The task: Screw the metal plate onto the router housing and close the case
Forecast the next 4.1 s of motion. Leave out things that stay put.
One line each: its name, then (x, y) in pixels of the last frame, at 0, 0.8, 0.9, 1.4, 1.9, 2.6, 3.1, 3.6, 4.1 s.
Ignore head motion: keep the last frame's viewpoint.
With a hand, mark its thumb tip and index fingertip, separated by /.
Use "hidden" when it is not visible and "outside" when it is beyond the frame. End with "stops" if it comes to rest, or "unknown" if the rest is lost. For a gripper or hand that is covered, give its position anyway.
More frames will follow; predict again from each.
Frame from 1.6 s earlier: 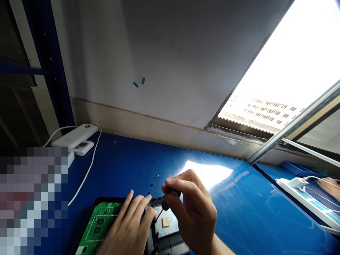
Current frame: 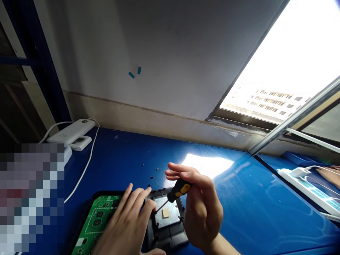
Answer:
black and yellow screwdriver: (173, 196) (174, 194) (174, 196) (173, 195) (187, 174) (187, 168) (196, 167) (196, 163) (192, 160)
small black screw: hidden hidden hidden hidden (166, 187) (171, 184) (180, 175) (178, 177) (173, 176)
left hand: (162, 253)/(154, 214) (159, 249)/(152, 213) (157, 249)/(152, 214) (156, 251)/(153, 213) (160, 253)/(154, 215) (146, 241)/(150, 215) (148, 241)/(152, 215) (145, 237)/(150, 213) (153, 245)/(153, 214)
right hand: (189, 186)/(180, 177) (192, 184)/(179, 170) (191, 191)/(178, 175) (183, 191)/(178, 175) (197, 168)/(200, 158) (194, 161)/(194, 155) (200, 163)/(203, 156) (207, 152)/(205, 150) (205, 146)/(203, 145)

